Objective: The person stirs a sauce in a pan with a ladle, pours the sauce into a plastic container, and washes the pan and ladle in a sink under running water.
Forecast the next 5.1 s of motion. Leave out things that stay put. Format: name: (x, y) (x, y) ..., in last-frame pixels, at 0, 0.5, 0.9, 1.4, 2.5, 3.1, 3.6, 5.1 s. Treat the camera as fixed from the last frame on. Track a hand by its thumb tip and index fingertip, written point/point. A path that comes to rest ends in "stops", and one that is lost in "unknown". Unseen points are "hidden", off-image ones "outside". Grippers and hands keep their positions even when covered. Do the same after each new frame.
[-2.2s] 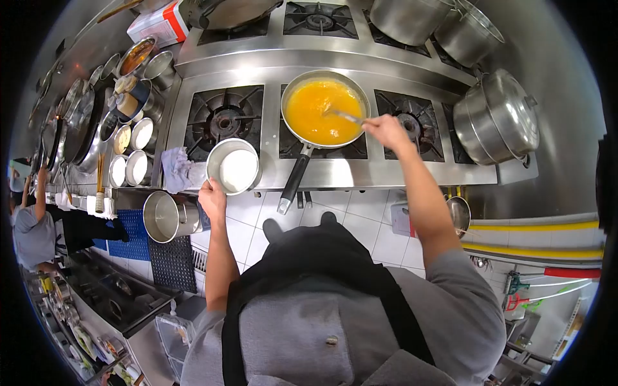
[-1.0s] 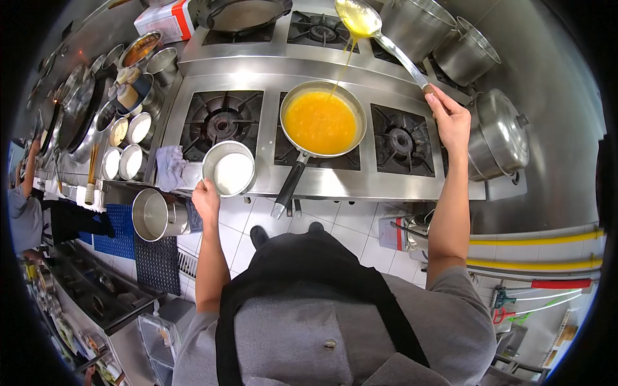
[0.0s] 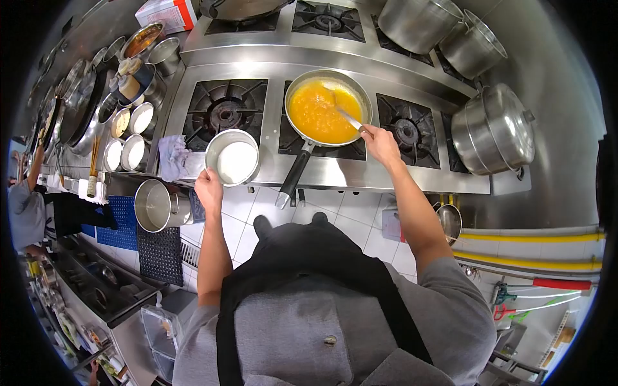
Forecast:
long metal ladle with wooden grip: (348, 117) (331, 133) (355, 122) (374, 122) (356, 102) (356, 117) (342, 125) (343, 126)
right hand: (364, 134)/(364, 127) (361, 157)/(360, 146) (384, 145)/(380, 135) (396, 141)/(396, 139) (381, 123)/(380, 113) (372, 129)/(374, 123) (363, 137)/(365, 132) (367, 134)/(367, 130)

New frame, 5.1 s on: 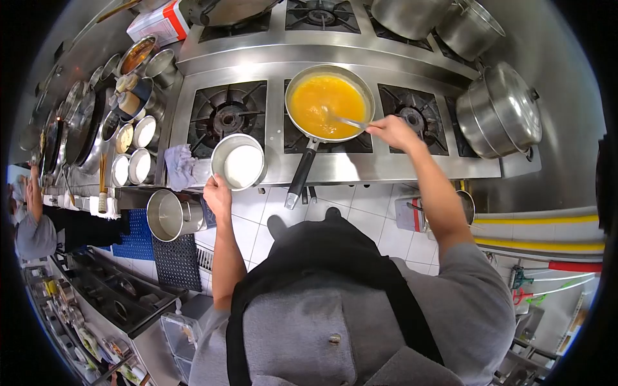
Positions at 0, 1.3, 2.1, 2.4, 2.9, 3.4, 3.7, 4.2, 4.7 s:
long metal ladle with wooden grip: (346, 121) (376, 116) (353, 117) (373, 80) (408, 28) (374, 103) (343, 121) (327, 128) (341, 121)
right hand: (371, 126)/(370, 123) (398, 123)/(398, 119) (377, 137)/(379, 134) (399, 109)/(401, 104) (440, 72)/(444, 66) (392, 127)/(392, 116) (364, 142)/(361, 134) (356, 154)/(355, 145) (364, 146)/(362, 135)

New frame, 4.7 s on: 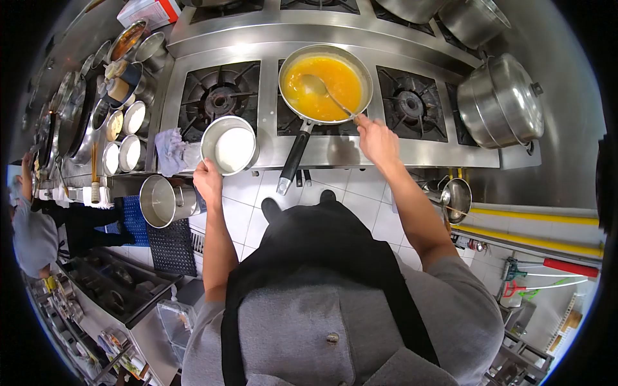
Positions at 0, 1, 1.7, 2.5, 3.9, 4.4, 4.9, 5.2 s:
long metal ladle with wooden grip: (337, 102) (331, 109) (369, 81) (344, 110) (354, 107) (370, 93) (345, 97) (360, 93)
right hand: (361, 130)/(359, 118) (360, 130)/(356, 123) (402, 97)/(396, 89) (388, 123)/(375, 114) (386, 114)/(389, 117) (391, 104)/(388, 103) (374, 108)/(372, 108) (385, 107)/(384, 107)

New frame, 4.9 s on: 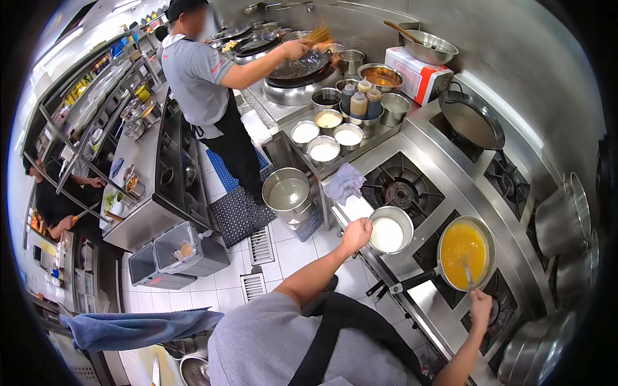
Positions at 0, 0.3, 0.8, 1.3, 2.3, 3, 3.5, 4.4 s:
long metal ladle with wooden grip: (468, 273) (478, 278) (467, 274) (479, 279) (532, 264) (512, 266) (472, 272) (477, 275)
right hand: (476, 294)/(474, 294) (482, 299)/(481, 299) (475, 296)/(476, 294) (477, 303)/(479, 300) (524, 302)/(525, 302) (505, 302)/(508, 304) (470, 292)/(474, 285) (476, 304)/(479, 295)

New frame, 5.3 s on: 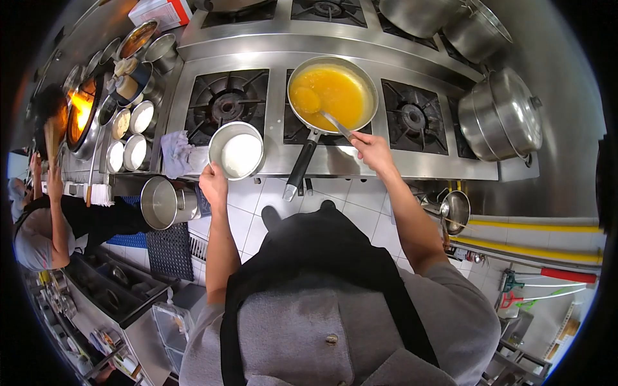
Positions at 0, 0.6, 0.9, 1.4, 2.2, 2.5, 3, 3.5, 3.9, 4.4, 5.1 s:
long metal ladle with wooden grip: (330, 119) (385, 82) (379, 92) (333, 102) (367, 118) (327, 117) (368, 94) (362, 130) (342, 109) (380, 89) (343, 115)
right hand: (353, 141)/(352, 136) (409, 112)/(411, 101) (397, 119)/(396, 108) (355, 123)/(354, 118) (381, 138)/(379, 129) (348, 138)/(348, 132) (390, 122)/(391, 110) (382, 143)/(381, 136) (370, 133)/(371, 126) (404, 112)/(405, 103) (377, 130)/(376, 122)

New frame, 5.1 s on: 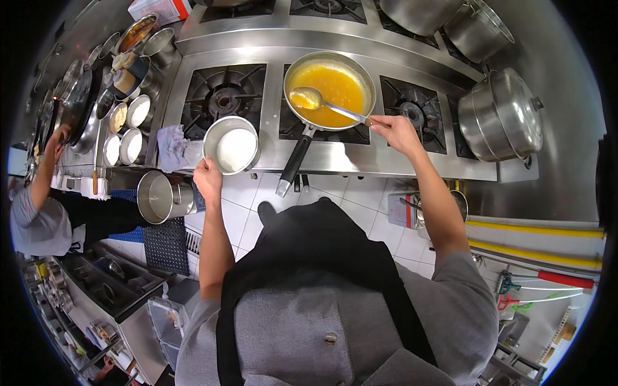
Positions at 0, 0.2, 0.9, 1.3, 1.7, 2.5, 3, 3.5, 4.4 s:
long metal ladle with wooden grip: (339, 110) (354, 124) (377, 99) (343, 124) (352, 96) (348, 101) (350, 87) (367, 116) (379, 101)
right hand: (374, 127)/(373, 118) (390, 137)/(388, 126) (398, 121)/(398, 114) (365, 139)/(365, 137) (381, 125)/(382, 120) (366, 116)/(367, 114) (380, 112)/(383, 104) (379, 138)/(381, 133) (399, 128)/(400, 118)

